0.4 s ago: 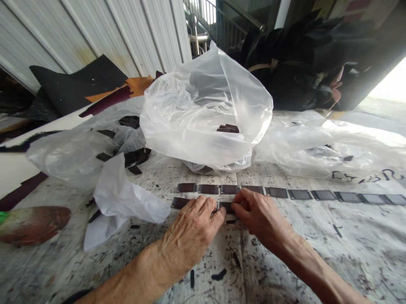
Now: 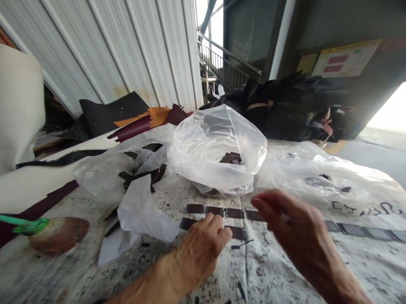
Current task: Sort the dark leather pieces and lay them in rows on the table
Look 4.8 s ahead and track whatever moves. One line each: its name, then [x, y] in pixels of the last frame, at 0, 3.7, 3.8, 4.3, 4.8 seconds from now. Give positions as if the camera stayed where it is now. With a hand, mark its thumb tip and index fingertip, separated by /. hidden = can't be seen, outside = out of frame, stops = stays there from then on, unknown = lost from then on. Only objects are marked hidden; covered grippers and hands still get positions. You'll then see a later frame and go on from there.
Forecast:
bunch of dark leather pieces: hidden hidden [335, 175] [335, 260] [321, 301]
left hand: [215, 242]/[227, 242] outside/[385, 276] [403, 240]/[387, 242] [309, 208]/[347, 231] [302, 257]/[314, 264]
right hand: [255, 202]/[254, 206] [344, 175]/[328, 170] [350, 180]/[330, 172] [366, 289]/[330, 261] [360, 303]/[337, 280]

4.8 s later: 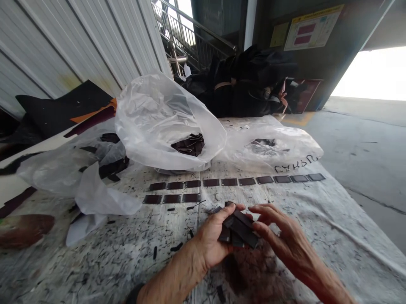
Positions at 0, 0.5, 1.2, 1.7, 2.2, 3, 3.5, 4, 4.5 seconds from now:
bunch of dark leather pieces: [237, 228] [238, 236] [215, 237] [186, 229] [203, 216] [201, 210] [185, 198] [185, 209] [220, 217]
dark rectangular leather piece: hidden hidden [231, 223] [213, 195] stops
dark rectangular leather piece: hidden hidden hidden hidden hidden hidden [232, 267] [239, 240] [229, 190]
left hand: [232, 205]/[241, 207] [242, 212]/[243, 217] [224, 216]/[224, 216] [185, 225]/[201, 214] [190, 219]/[208, 202] [194, 212]/[207, 204] [200, 197]/[204, 194] [200, 202]/[204, 203] [202, 214]/[225, 203]
right hand: [255, 222]/[248, 213] [250, 230]/[244, 226] [235, 218]/[233, 217] [215, 190]/[218, 193] [213, 191]/[215, 194] [225, 188]/[220, 186] [243, 275]/[226, 256] [243, 234]/[241, 232] [233, 187]/[234, 189]

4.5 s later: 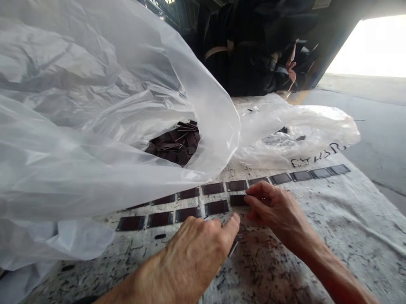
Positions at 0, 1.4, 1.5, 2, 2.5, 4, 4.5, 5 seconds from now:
bunch of dark leather pieces: [233, 247] [161, 240] [148, 255] [164, 261] [190, 255] [186, 247] [181, 229] [191, 259]
dark rectangular leather piece: [177, 284] [177, 284] [175, 287] [213, 261] [246, 240] [219, 171] [224, 127] [165, 144]
left hand: [206, 244]/[237, 221] [192, 224]/[197, 212] [177, 235]/[183, 222] [194, 237]/[196, 226] [222, 231]/[219, 226] [187, 206]/[209, 212] [186, 208]/[205, 220] unknown
right hand: [245, 197]/[246, 198] [211, 258]/[202, 251] [198, 262]/[187, 256] [224, 259]/[233, 260] [257, 241]/[260, 243] [244, 170]/[244, 171] [249, 132]/[247, 144] [218, 124]/[212, 111]

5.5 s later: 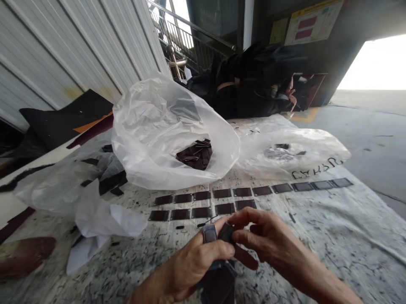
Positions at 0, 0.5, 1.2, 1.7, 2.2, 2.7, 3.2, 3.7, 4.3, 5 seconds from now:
bunch of dark leather pieces: [217, 262] [235, 277] [232, 271] [230, 269] [228, 271] [218, 268] [210, 266] [224, 266] [254, 260] [258, 250]
dark rectangular leather piece: [226, 234] [255, 239] [253, 238] [259, 239] [257, 247] [245, 244] [220, 149] hidden hidden hidden
dark rectangular leather piece: hidden hidden hidden hidden hidden hidden hidden hidden [269, 237] [277, 233]
left hand: [237, 249]/[249, 222] [253, 247]/[259, 253] [248, 237]/[255, 253] [250, 239]/[252, 244] [249, 242]/[248, 246] [237, 239]/[232, 248] [218, 221]/[230, 237] [232, 221]/[245, 229] [272, 229]/[275, 245] [273, 230]/[274, 240]
right hand: [229, 232]/[226, 236] [271, 240]/[270, 240] [268, 232]/[271, 247] [271, 241]/[272, 241] [278, 259]/[273, 255] [255, 243]/[254, 243] [231, 159]/[232, 142] [243, 257]/[229, 260] [281, 251]/[277, 260] [293, 241]/[295, 255]

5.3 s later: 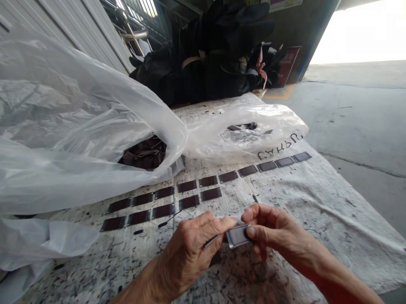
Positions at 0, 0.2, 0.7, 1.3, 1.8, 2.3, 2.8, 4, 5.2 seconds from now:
bunch of dark leather pieces: [214, 245] [211, 234] [211, 223] [216, 220] [220, 218] [215, 215] [216, 226] [226, 211] [235, 205]
dark rectangular leather piece: [239, 236] [240, 218] [237, 189] [233, 187] [231, 185] [234, 183] stops
dark rectangular leather piece: hidden hidden hidden hidden hidden hidden [244, 204] [250, 172] [253, 180]
left hand: [222, 232]/[236, 223] [217, 222]/[229, 216] [210, 221]/[225, 210] unknown
right hand: [245, 228]/[244, 223] [247, 215]/[247, 213] [243, 185]/[243, 185] [238, 184]/[237, 184] [239, 184]/[238, 186] [245, 176]/[244, 176] [248, 197]/[248, 208] [258, 167]/[257, 160] [259, 173]/[254, 173]

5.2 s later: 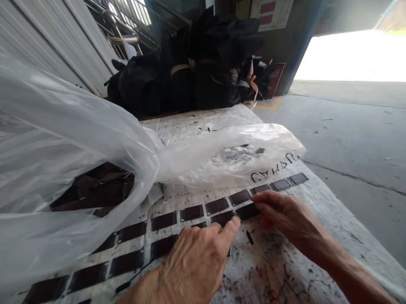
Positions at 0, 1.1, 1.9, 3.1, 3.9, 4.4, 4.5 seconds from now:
bunch of dark leather pieces: [227, 252] [224, 265] hidden [254, 265] [278, 241] [276, 234] [279, 234]
dark rectangular leather piece: hidden hidden [279, 208] [270, 200] stops
dark rectangular leather piece: hidden hidden hidden hidden [289, 232] [306, 207] [309, 205]
left hand: [214, 246]/[238, 220] [240, 253]/[236, 207] [251, 224]/[257, 219] [266, 216]/[273, 202] [300, 218]/[289, 219] [292, 226]/[285, 216] [291, 225]/[289, 218]
right hand: [256, 204]/[250, 202] [267, 214]/[262, 210] [285, 201]/[284, 207] [280, 210]/[282, 213] [293, 227]/[291, 237] [320, 203]/[313, 209] [323, 204]/[316, 204]

